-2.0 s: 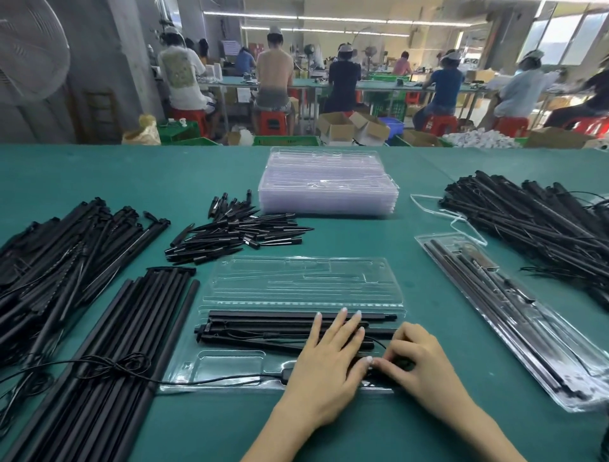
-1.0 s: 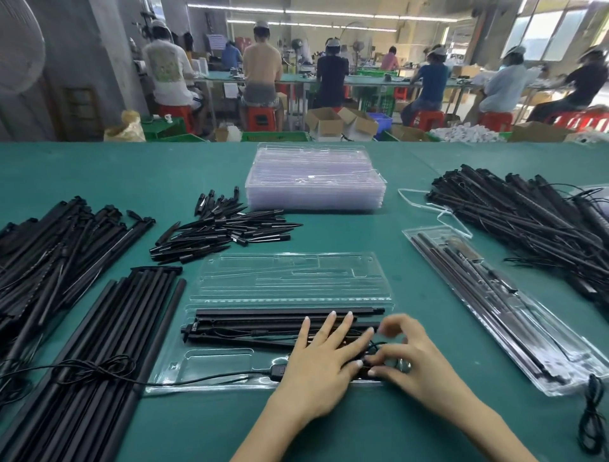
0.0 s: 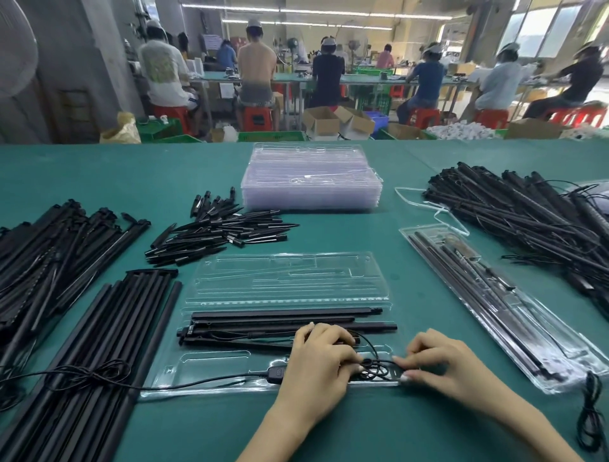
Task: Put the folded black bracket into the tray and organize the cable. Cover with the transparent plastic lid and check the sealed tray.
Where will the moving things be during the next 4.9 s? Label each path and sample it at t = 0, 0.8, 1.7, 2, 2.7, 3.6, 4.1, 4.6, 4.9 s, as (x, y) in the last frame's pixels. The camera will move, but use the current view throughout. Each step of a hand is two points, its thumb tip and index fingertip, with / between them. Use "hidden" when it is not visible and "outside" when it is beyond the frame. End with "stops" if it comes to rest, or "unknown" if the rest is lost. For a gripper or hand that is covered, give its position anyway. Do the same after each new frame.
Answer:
clear clamshell tray with black brackets: (276, 327) (276, 327) (276, 327) (285, 326) (282, 334) (281, 352) (284, 347) stops
black cable with inline switch: (277, 374) (279, 374) (278, 375) (281, 374) (281, 373) (289, 376) stops
left hand: (365, 363)/(366, 360) (359, 366)/(359, 363) (371, 380)/(364, 352) (365, 377)/(360, 349) (366, 384)/(361, 347) (291, 319)/(309, 285) (288, 334)/(293, 302) (301, 316)/(312, 287) (303, 320)/(321, 298)
right hand: (400, 380)/(394, 370) (394, 373)/(383, 360) (382, 356)/(394, 372) (381, 276)/(371, 259) (394, 301)/(396, 299) (381, 375)/(357, 348) (323, 331)/(316, 297) (323, 333)/(317, 296) (369, 294)/(356, 278)

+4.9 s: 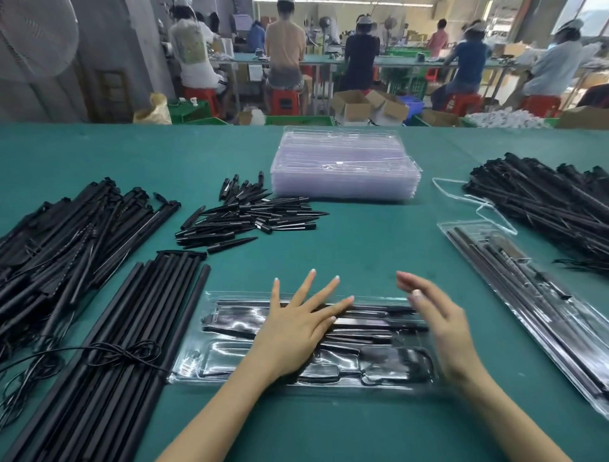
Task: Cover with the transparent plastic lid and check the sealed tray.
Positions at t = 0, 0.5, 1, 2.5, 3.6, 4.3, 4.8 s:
clear clamshell tray with black brackets: (309, 340) (315, 341) (317, 336) (311, 334) (332, 307) (335, 322) (335, 325)
black cable with inline switch: (317, 373) (317, 373) (317, 373) (318, 366) (367, 311) stops
left hand: (333, 314)/(353, 292) (346, 327)/(358, 298) (342, 321)/(353, 294) (307, 284)/(315, 253) (351, 273)/(319, 267) (332, 289)/(322, 291) (332, 289)/(324, 293)
right hand: (407, 292)/(394, 274) (441, 368)/(459, 396) (434, 357)/(437, 374) (425, 348)/(446, 370) (377, 276)/(381, 262) (344, 298)/(354, 310) (345, 304)/(353, 317)

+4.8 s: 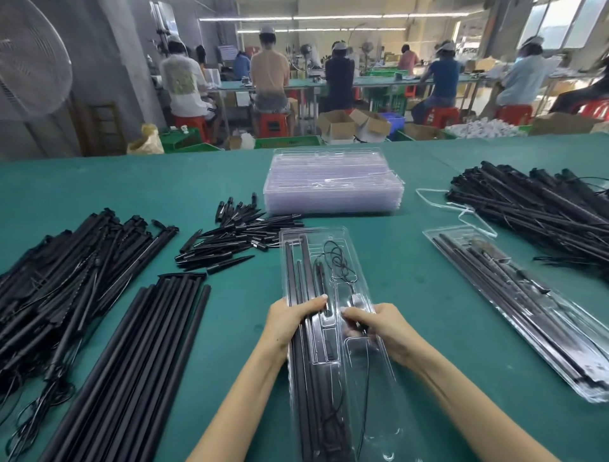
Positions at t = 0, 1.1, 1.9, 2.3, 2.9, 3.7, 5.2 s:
black cable with inline switch: (360, 316) (362, 324) (365, 328) (365, 329) (363, 326) (364, 334) (363, 340)
left hand: (328, 298)/(320, 304) (333, 307)/(330, 312) (335, 307)/(328, 315) (333, 309)/(323, 312) (330, 308)/(326, 314) (331, 314)/(328, 315) (333, 315)/(325, 316)
right hand: (340, 312)/(349, 324) (345, 324)/(358, 331) (342, 330)/(346, 325) (342, 327)/(347, 334) (343, 325)/(347, 337) (343, 247)/(344, 249) (349, 252)/(352, 253)

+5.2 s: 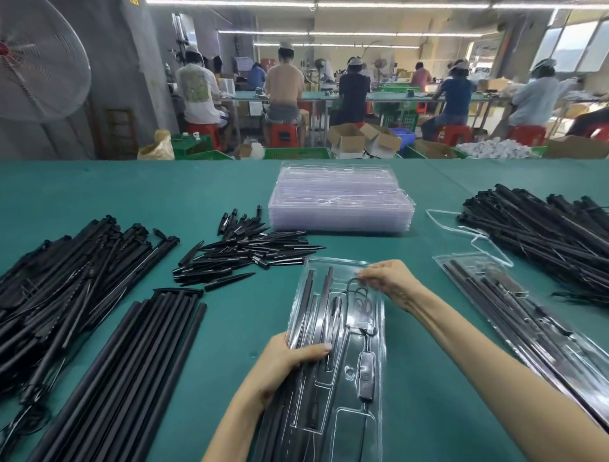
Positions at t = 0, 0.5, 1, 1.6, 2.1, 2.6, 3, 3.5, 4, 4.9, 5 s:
clear clamshell tray with black brackets: (331, 357) (330, 367) (305, 375) (334, 342) (328, 348) (323, 352) (321, 351) (327, 352) (321, 354) (321, 359) (319, 361)
black cable with inline switch: (365, 376) (365, 371) (351, 387) (321, 448) (353, 461) outside outside outside (327, 458) outside outside
left hand: (334, 351)/(325, 348) (330, 350)/(324, 348) (296, 326)/(283, 330) outside outside outside/(345, 437) outside outside outside (343, 433)/(357, 445) (340, 437)/(356, 446)
right hand: (354, 277)/(357, 278) (347, 277)/(346, 277) outside (349, 422)/(340, 415) (336, 429)/(332, 436) (333, 441)/(336, 457) (328, 435)/(330, 448) (338, 441)/(353, 456) (324, 438)/(330, 457) (328, 448)/outside (326, 454)/outside

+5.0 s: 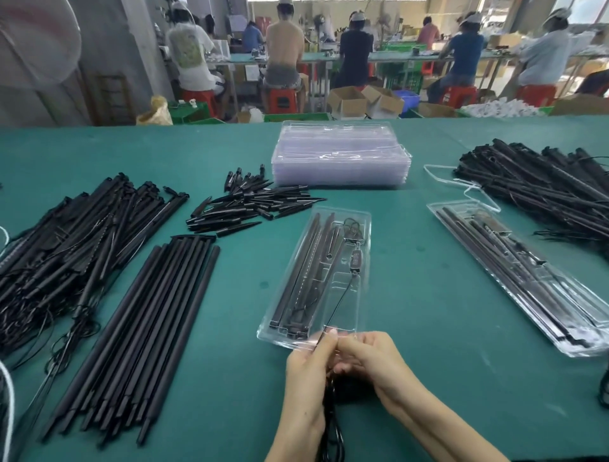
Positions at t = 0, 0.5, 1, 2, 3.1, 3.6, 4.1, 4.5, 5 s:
clear clamshell tray with black brackets: (322, 277) (324, 275) (331, 277) (335, 308) (341, 311) (342, 307) (405, 318) (476, 272) (468, 283)
black cable with inline switch: (329, 367) (322, 377) (309, 378) (254, 351) (245, 338) (256, 335) (472, 313) (608, 292) (589, 308)
left hand: (339, 333)/(352, 341) (332, 342)/(351, 341) (331, 348)/(341, 350) (260, 362)/(261, 351) (274, 347)/(262, 323) (288, 340)/(269, 317) (415, 325)/(399, 312) (548, 263)/(503, 276) (538, 284)/(489, 266)
right hand: (328, 345)/(327, 361) (324, 341)/(319, 358) (322, 356)/(324, 366) (379, 306)/(374, 313) (350, 313)/(350, 324) (338, 326)/(332, 329) (470, 279)/(448, 279) (553, 220)/(551, 230) (553, 251)/(544, 254)

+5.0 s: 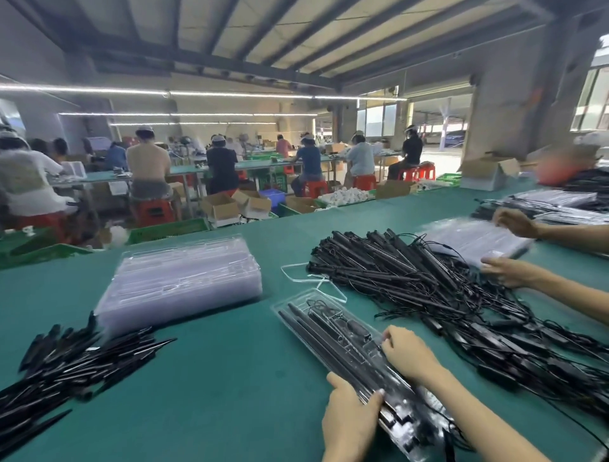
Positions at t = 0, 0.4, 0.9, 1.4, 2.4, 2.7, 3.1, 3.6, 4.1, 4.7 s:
clear clamshell tray with black brackets: (360, 362) (367, 361) (367, 357) (367, 327) stops
black cable with inline switch: (423, 391) (391, 354) (403, 369) (347, 309) stops
empty clear clamshell tray: (181, 273) (181, 273) (181, 273) (181, 273) (179, 268) (178, 267) (180, 267) (155, 220) (151, 365) outside
left hand: (378, 384)/(340, 374) (368, 381)/(340, 365) (365, 387)/(347, 374) (183, 351)/(183, 332) (172, 354)/(155, 326) (157, 323)/(142, 297) (164, 325)/(156, 290) (164, 329)/(158, 292) (20, 438)/(76, 413) outside
right hand: (386, 337)/(382, 340) (390, 331)/(394, 340) (388, 332)/(390, 342) (236, 311)/(236, 294) (175, 284)/(174, 282) (172, 287)/(170, 286) (173, 284)/(172, 284) (153, 211)/(153, 212) (161, 428)/(147, 430) outside

